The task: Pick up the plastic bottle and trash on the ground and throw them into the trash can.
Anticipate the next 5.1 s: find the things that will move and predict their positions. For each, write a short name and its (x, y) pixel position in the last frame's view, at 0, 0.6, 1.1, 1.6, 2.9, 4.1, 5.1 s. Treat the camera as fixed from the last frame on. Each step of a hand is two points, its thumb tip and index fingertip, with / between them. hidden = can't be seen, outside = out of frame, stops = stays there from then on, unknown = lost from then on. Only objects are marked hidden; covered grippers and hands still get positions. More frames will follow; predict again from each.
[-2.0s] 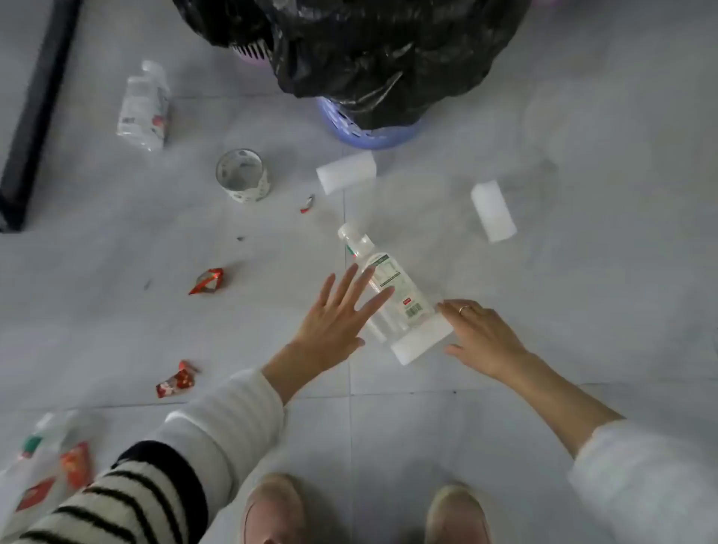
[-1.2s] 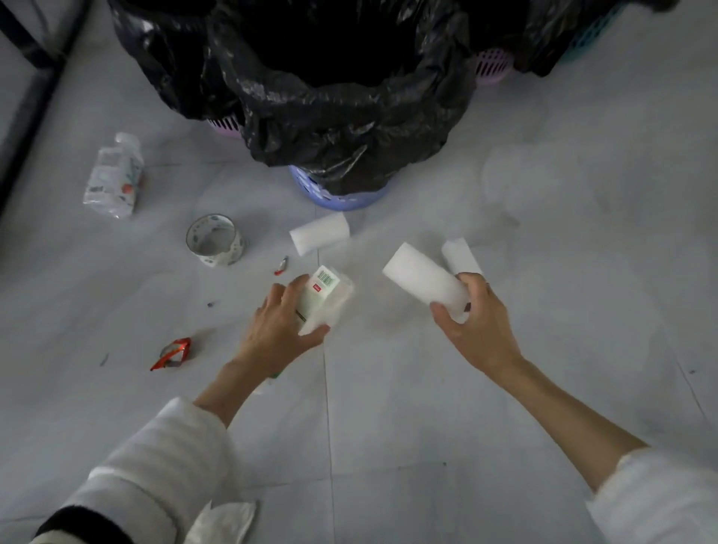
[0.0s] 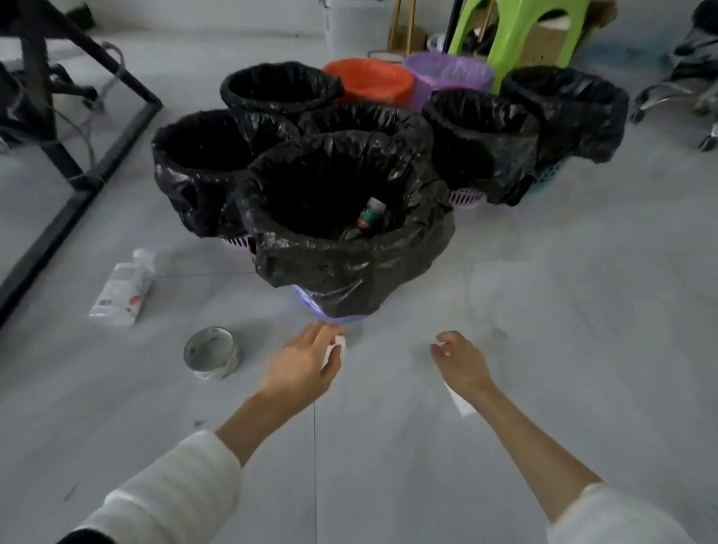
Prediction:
white foam block: (334, 350) (329, 353) (334, 326) (314, 202) hidden hidden hidden
white foam block: (460, 397) (433, 382) (426, 325) (351, 200) hidden hidden hidden
tape roll: (211, 352) (211, 352) (211, 352) hidden (150, 401) (92, 464) (291, 164)
small candy wrapper scrap: (276, 383) (276, 383) (276, 383) (276, 383) (260, 411) hidden (250, 474)
torn red and silver wrapper: (148, 489) (148, 489) (148, 489) (148, 489) (148, 489) hidden (334, 205)
left hand: (341, 345)/(345, 331) (313, 401)/(320, 360) (323, 353)/(313, 322) (300, 181)/(267, 174) (178, 415)/(168, 379) (131, 474)/(111, 441) (323, 181)/(298, 133)
right hand: (432, 346)/(436, 338) (429, 397)/(444, 363) (434, 323)/(440, 328) (380, 180)/(363, 201) (275, 423)/(270, 426) (202, 426)/(210, 418) (359, 137)/(346, 169)

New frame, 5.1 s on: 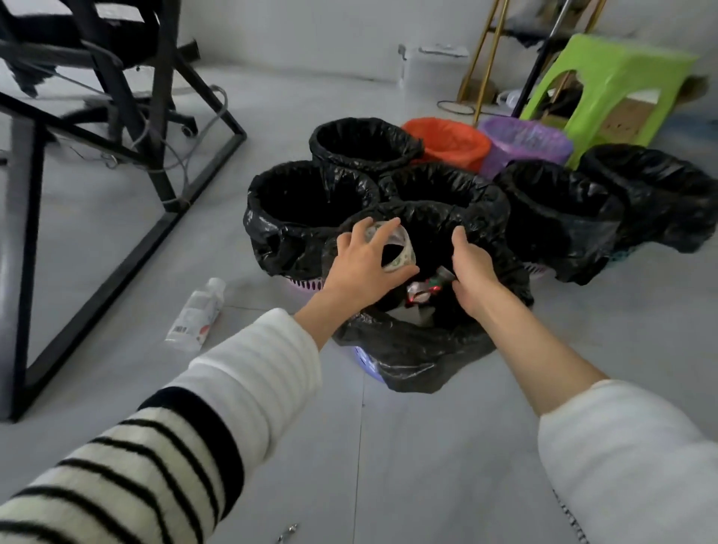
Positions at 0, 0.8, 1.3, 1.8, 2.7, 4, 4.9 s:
small candy wrapper scrap: (288, 532) (288, 532) outside hidden hidden hidden hidden
crumpled white tissue: outside outside outside outside outside (284, 503) (440, 303)
water bottle with blue and green label: outside outside outside outside outside outside (380, 245)
left hand: (416, 267)/(396, 216) (209, 504)/(199, 461) outside/(176, 491) outside/(100, 543) outside outside (340, 174)/(337, 189)
right hand: (456, 228)/(435, 252) (254, 512)/(265, 479) outside outside outside (252, 490)/(261, 474) (436, 233)/(453, 240)

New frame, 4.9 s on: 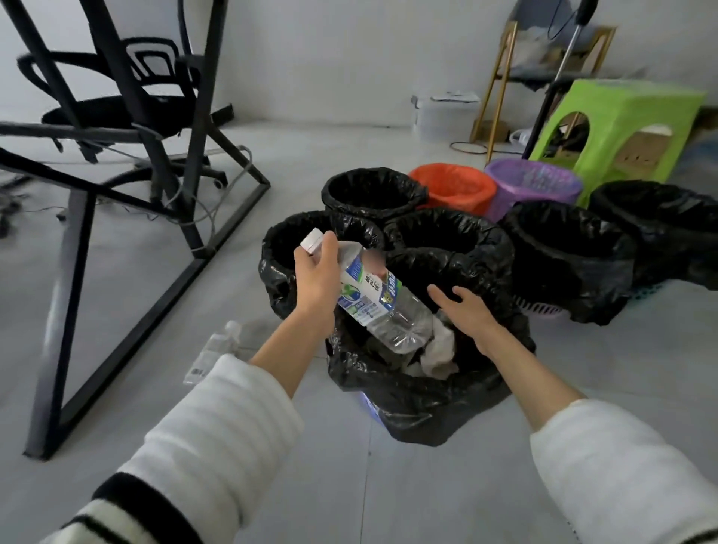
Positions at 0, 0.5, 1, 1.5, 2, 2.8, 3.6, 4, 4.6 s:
water bottle with blue and green label: (372, 296) (377, 313) (381, 324) stops
bottle with white floral label: (213, 354) (213, 354) (213, 354) (222, 352) (227, 445) outside (240, 347) (447, 300) hidden
clear bottle with red label and green neck: outside outside outside outside outside outside outside (335, 339) (412, 330)
left hand: (332, 234)/(330, 247) (310, 336)/(303, 323) (185, 497)/(171, 465) (186, 494)/(167, 462) (180, 496)/(163, 463) outside outside (337, 316)/(337, 324) (362, 311)/(367, 311)
right hand: (428, 282)/(450, 286) (374, 298)/(367, 287) (238, 439)/(238, 419) (195, 396)/(193, 369) (228, 488)/(229, 445) outside (198, 389)/(232, 359) (438, 299)/(461, 298) (423, 305)/(418, 297)

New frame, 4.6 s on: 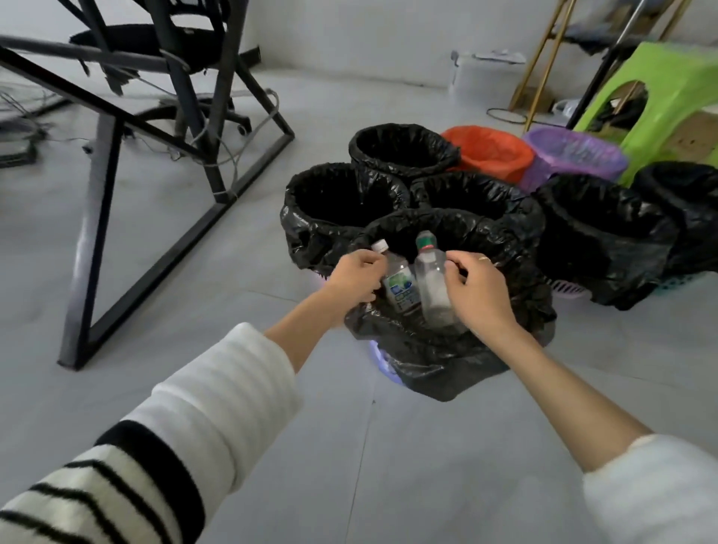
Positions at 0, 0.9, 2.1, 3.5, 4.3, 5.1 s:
clear bottle with red label and green neck: (433, 284) hidden hidden hidden hidden (498, 170)
orange snack packet: hidden outside outside (13, 506) (417, 265) (491, 315)
white foam block: outside outside outside (3, 481) (424, 243) (491, 247)
clear bottle with leaf label and green neck: outside outside outside outside (276, 251) (439, 259)
left hand: (385, 260)/(388, 262) outside outside outside (258, 295)/(229, 263) (433, 280)/(415, 243)
right hand: (447, 260)/(442, 254) outside outside outside/(4, 479) (411, 235)/(433, 248) (472, 258)/(479, 227)

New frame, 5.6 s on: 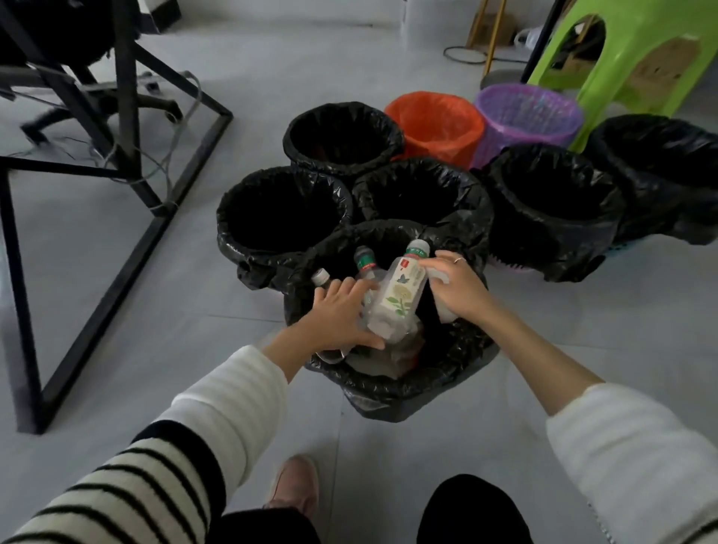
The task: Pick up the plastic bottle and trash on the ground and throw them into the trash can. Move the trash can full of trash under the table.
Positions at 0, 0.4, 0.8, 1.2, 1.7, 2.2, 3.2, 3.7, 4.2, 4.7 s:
clear bottle with green neck and white barcode label: hidden hidden (362, 280) (362, 280) (339, 289) (159, 433) outside hidden hidden hidden
water bottle with blue and green label: (330, 287) (330, 287) (330, 287) (330, 287) (308, 326) outside outside outside outside outside
clear bottle with red label and green neck: (369, 278) (369, 278) (369, 278) (369, 278) (338, 285) hidden hidden outside outside outside
clear bottle with leaf label and green neck: (399, 293) (416, 302) (419, 321) (419, 321) (394, 348) (346, 524) outside outside outside outside
blue trash can with black liner: (389, 320) (389, 320) (386, 322) (387, 321) (357, 344) outside outside outside outside outside
pink trash can with black liner: (284, 225) (284, 225) (284, 225) (285, 226) (237, 242) outside hidden outside outside outside
left hand: (386, 343)/(377, 281) (364, 314)/(361, 289) (312, 273)/(316, 257) (272, 248)/(269, 262) (223, 288)/(222, 286) outside unknown
right hand: (431, 277)/(419, 256) (430, 324)/(440, 316) (447, 302)/(454, 283) (464, 303)/(477, 299) (445, 345)/(449, 328) (439, 448)/(429, 396) outside outside outside outside

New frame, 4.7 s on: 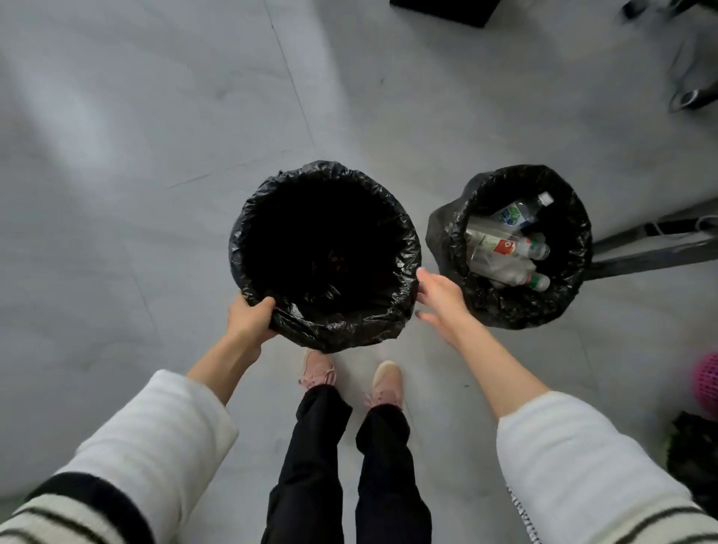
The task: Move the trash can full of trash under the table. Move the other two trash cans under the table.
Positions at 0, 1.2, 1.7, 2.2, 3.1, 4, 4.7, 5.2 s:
pink trash can with black liner: (325, 256) hidden hidden hidden outside outside outside outside

